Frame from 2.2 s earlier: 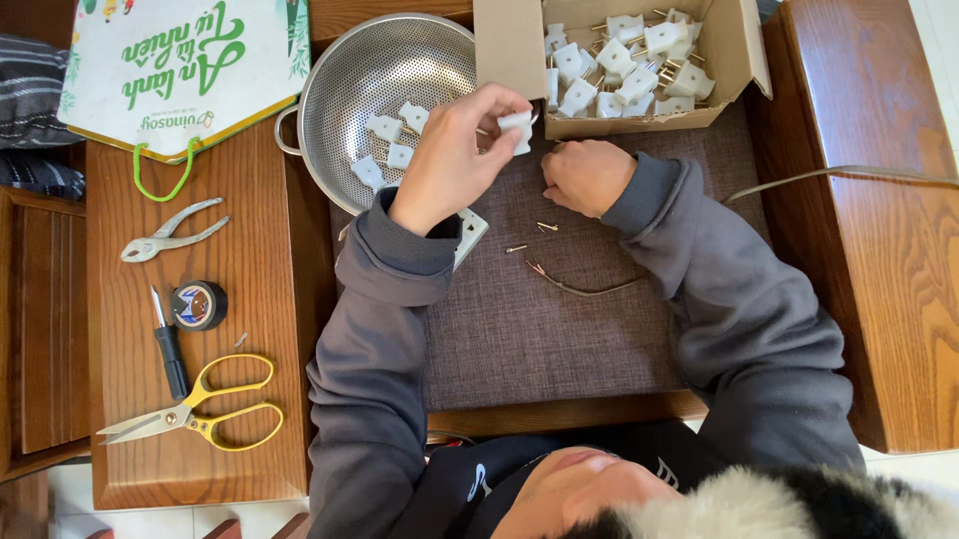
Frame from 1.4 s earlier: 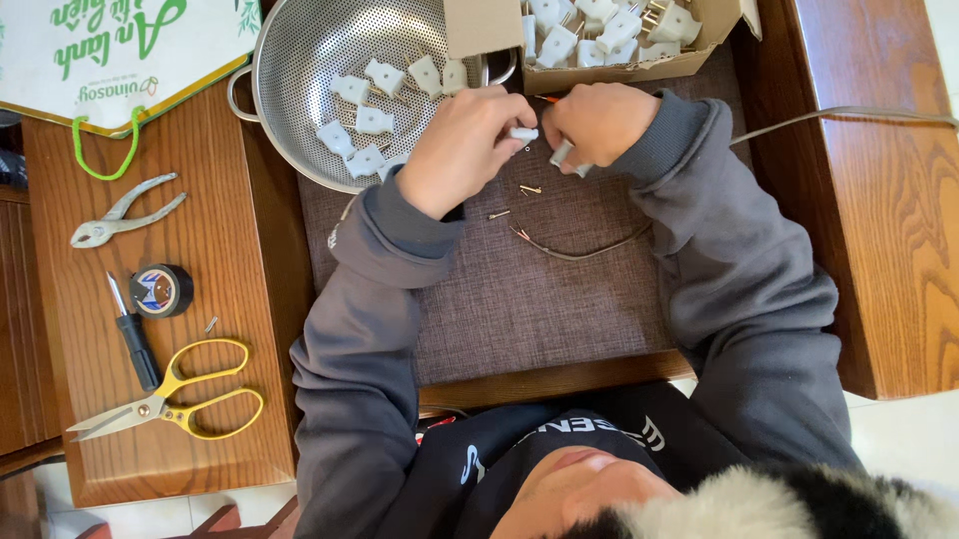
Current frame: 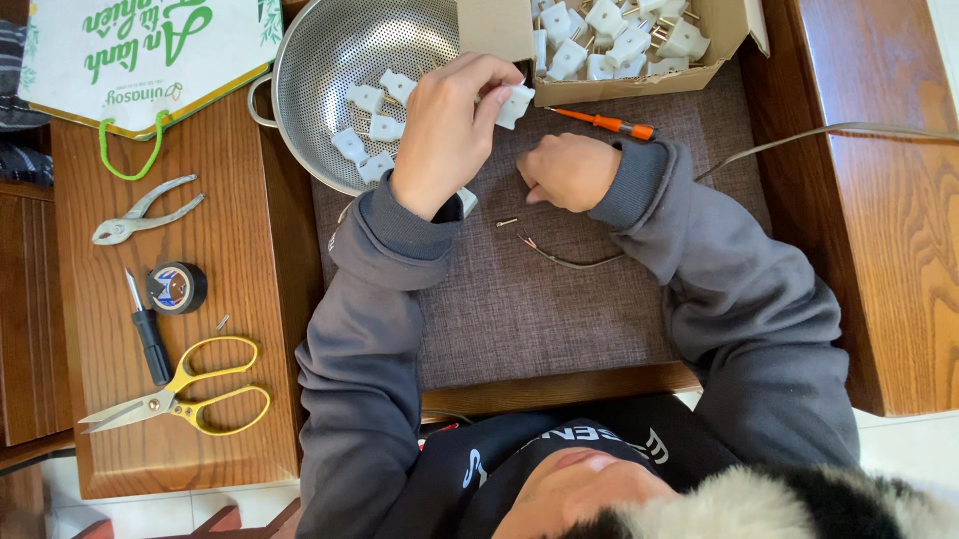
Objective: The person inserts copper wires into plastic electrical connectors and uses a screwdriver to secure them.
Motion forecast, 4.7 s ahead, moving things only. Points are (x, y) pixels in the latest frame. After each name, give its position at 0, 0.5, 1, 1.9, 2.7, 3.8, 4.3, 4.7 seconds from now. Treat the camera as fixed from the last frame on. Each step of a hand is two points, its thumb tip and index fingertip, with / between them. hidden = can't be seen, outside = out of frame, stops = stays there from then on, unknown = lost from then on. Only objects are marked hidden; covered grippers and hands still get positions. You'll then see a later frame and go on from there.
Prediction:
white plastic plug shell half: (514, 105) (514, 81) (527, 186) (542, 171) (542, 171) hidden (556, 149) (520, 75)
brass plug pin: hidden (542, 194) (537, 169) (520, 84) (511, 79) hidden hidden hidden
left hand: (502, 89)/(516, 85) (498, 71)/(511, 66) (513, 172)/(528, 182) (524, 68)/(519, 70) (507, 56)/(500, 54) (534, 157)/(540, 150) (545, 143)/(558, 122) (542, 88)/(525, 42)
right hand: (531, 202)/(541, 186) (553, 189)/(558, 187) (563, 97)/(561, 109) (528, 66)/(541, 70) (523, 68)/(528, 75) (572, 31)/(575, 27) (590, 76)/(593, 67) (565, 34)/(575, 28)

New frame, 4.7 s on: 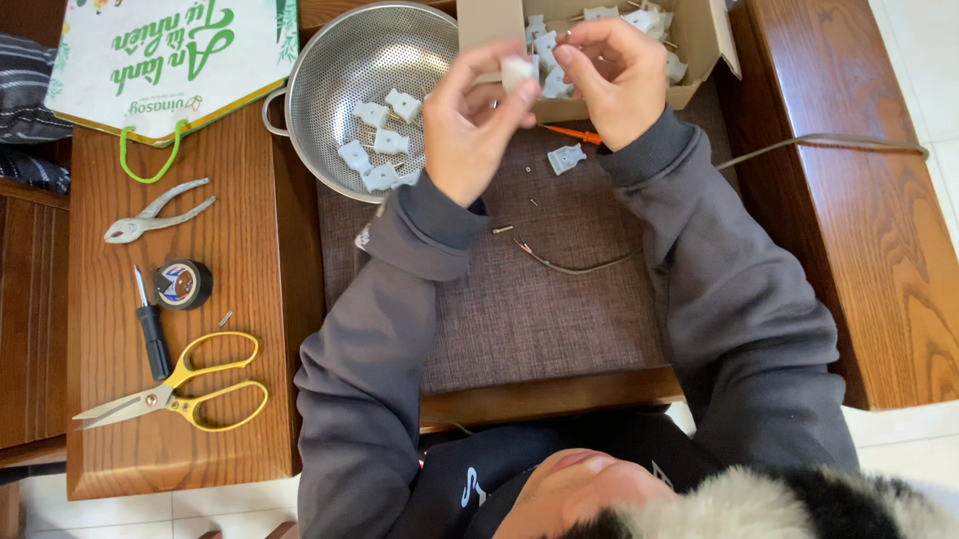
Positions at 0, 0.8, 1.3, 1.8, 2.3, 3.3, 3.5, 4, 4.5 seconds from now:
white plastic plug shell half: (517, 73) (522, 74) (529, 73) (524, 85) (523, 82) (512, 83) (514, 84) (511, 89) (481, 77)
brass plug pin: hidden hidden hidden hidden hidden (533, 71) (535, 66) (533, 74) (497, 61)
left hand: (536, 91)/(521, 50) (517, 86)/(523, 47) (528, 92)/(529, 52) (516, 86)/(524, 48) (530, 96)/(529, 59) (523, 90)/(524, 66) (522, 89)/(526, 66) (527, 94)/(529, 79) (494, 75)/(494, 63)
right hand: (558, 50)/(566, 45) (539, 57)/(544, 55) (537, 62)/(544, 59) (536, 69)/(534, 62) (534, 75)/(536, 72) (547, 74)/(528, 88) (539, 81)/(527, 73) (531, 76)/(524, 72) (538, 91)/(528, 103)

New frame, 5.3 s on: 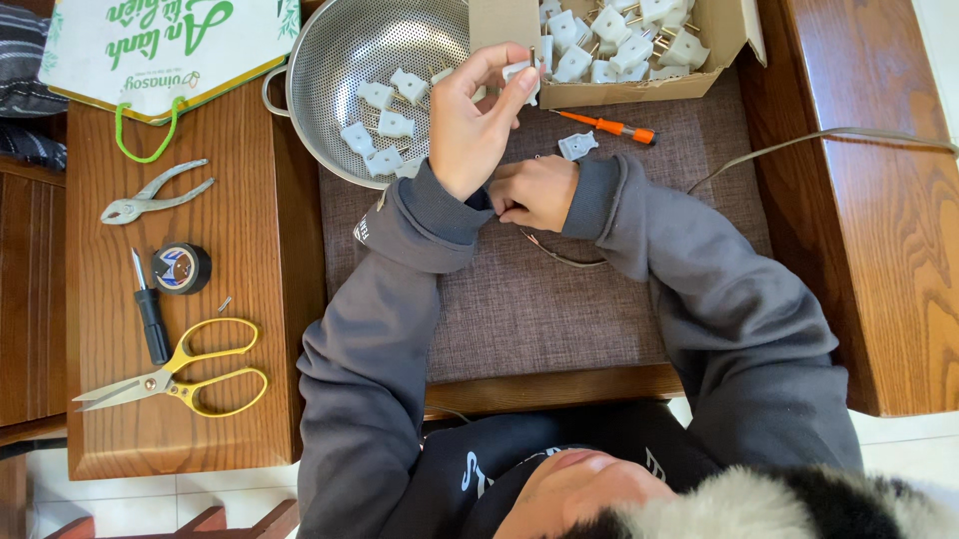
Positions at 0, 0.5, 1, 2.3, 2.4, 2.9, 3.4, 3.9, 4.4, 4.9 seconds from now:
white plastic plug shell half: (521, 79) (526, 80) (529, 87) (521, 71) (523, 72) (530, 64) (533, 62) (539, 69) (537, 88) (540, 94)
brass plug pin: (533, 58) (511, 44) (513, 47) (501, 57) (501, 60) (509, 61) (516, 61) (523, 61) (521, 80) (520, 90)
brass plug pin: (509, 210) hidden hidden (519, 90) (517, 90) (516, 92) (529, 82) (540, 76) (551, 69) (554, 77)
left hand: (530, 70)/(530, 60) (518, 61)/(514, 55) (522, 65)/(527, 41) (513, 61)/(516, 46) (511, 65)/(516, 47) (515, 68)/(518, 59) (519, 65)/(525, 53) (544, 91)/(534, 48) (546, 93)/(535, 71) (550, 100)/(539, 81)
right hand: (507, 216)/(506, 214) (518, 148)/(516, 150) (550, 69)/(547, 65) (541, 73)/(534, 76) (544, 74)/(534, 75) (535, 73)/(529, 78) (542, 67)/(538, 67) (550, 62)/(549, 58) (555, 70)/(545, 76) (559, 72)/(549, 78)

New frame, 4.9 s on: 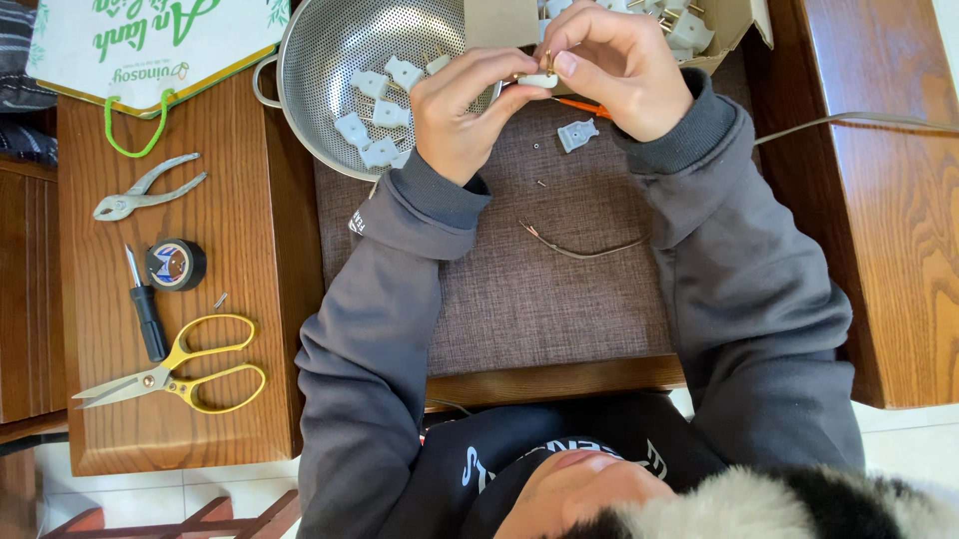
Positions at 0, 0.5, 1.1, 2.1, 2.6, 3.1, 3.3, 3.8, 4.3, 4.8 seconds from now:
white plastic plug shell half: (536, 81) (527, 67) (526, 68) (539, 65) (543, 52) (537, 54) (535, 55) (532, 66) (531, 63) (536, 76)
brass plug pin: (515, 76) (508, 60) (507, 66) (513, 53) (514, 47) hidden hidden hidden (508, 46) (518, 52)
brass plug pin: (548, 63) (532, 54) (534, 56) (528, 59) hidden hidden hidden hidden hidden hidden
left hand: (547, 86)/(536, 67) (538, 74)/(524, 50) (540, 72)/(529, 55) (538, 72)/(526, 45) (528, 61)/(533, 41) (514, 54)/(523, 46) (516, 53)/(523, 45) (523, 57)/(529, 43) (518, 56)/(527, 42) (531, 65)/(535, 49)
right hand: (556, 57)/(546, 63) (553, 71)/(538, 47) (542, 64)/(540, 50) (552, 60)/(548, 50) (536, 71)/(542, 69) (530, 77)/(530, 77) (529, 74)/(531, 80) (549, 48)/(537, 45) (543, 59)/(537, 45) (537, 56)/(539, 51)

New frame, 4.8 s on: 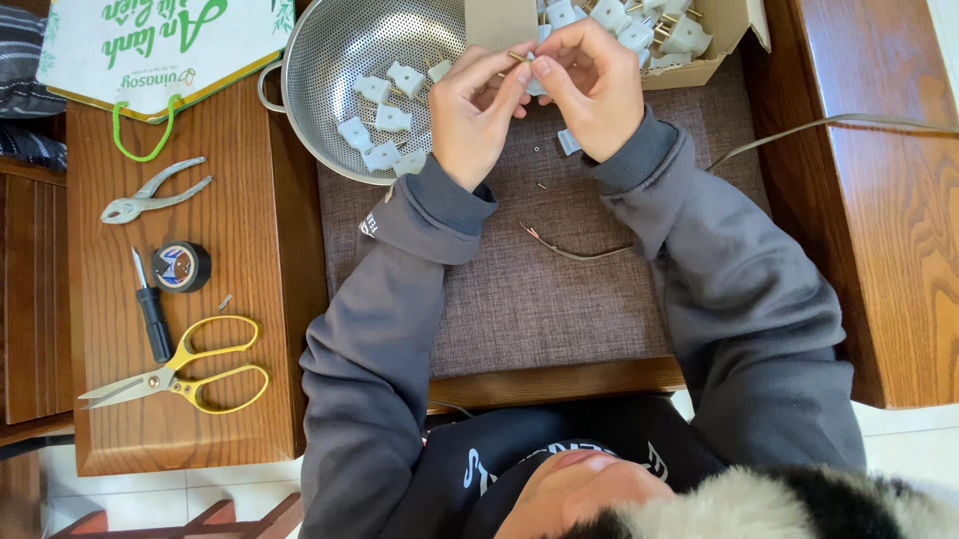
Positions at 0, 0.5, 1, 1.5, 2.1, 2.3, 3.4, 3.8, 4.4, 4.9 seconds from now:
white plastic plug shell half: (535, 79) (529, 78) (530, 80) (533, 85) (585, 95) (586, 93) (648, 69) (674, 59) (608, 91) (591, 101)
brass plug pin: (517, 55) (513, 52) (514, 53) (550, 62) (587, 72) (591, 72) hidden hidden (614, 63) (596, 75)
brass plug pin: hidden hidden hidden hidden (621, 164) (621, 164) (621, 164) (624, 161) (592, 144) (556, 126)
left hand: (529, 68)/(534, 52) (519, 65)/(525, 40) (522, 64)/(530, 52) (523, 64)/(538, 45) (540, 188)/(543, 179) (527, 184)/(526, 190) (481, 120)/(500, 109) (582, 195)/(632, 164) (570, 172)/(592, 146) (558, 131)/(562, 121)
right hand: (536, 60)/(538, 55) (531, 64)/(528, 54) (533, 65)/(531, 58) (533, 70)/(520, 48) (595, 81)/(594, 67) (595, 80)/(592, 67) (693, 36)/(682, 69) (699, 28)/(691, 57) (619, 73)/(613, 61) (599, 85)/(596, 77)

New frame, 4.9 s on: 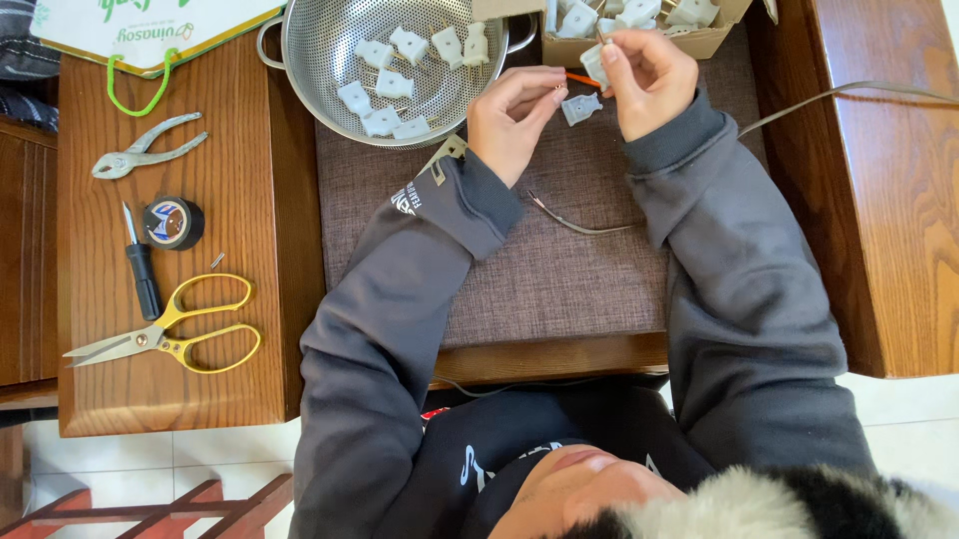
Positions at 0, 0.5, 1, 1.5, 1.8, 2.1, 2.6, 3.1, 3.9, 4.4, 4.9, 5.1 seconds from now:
white plastic plug shell half: (596, 64) (586, 72) (580, 75) (570, 87) stops
brass plug pin: (602, 36) (589, 45) (585, 50) (569, 62) (566, 66) stops
left hand: (563, 92)/(567, 82) (554, 91)/(561, 63) (557, 86)/(560, 72) (554, 87)/(557, 77) (554, 85)/(559, 76) (558, 88)/(559, 73) (556, 89)/(560, 77) (565, 94)/(562, 94) (561, 81)/(564, 43) stops
right hand: (605, 46)/(602, 39) (596, 55)/(593, 49) (590, 61)/(590, 52) (575, 74)/(573, 67) (572, 78)/(569, 72) (573, 77)/(570, 71) (573, 76)/(568, 70) (571, 82)/(567, 78) (577, 71)/(566, 67) (577, 69)/(569, 71) (578, 74)/(572, 79) (578, 74)/(571, 80)

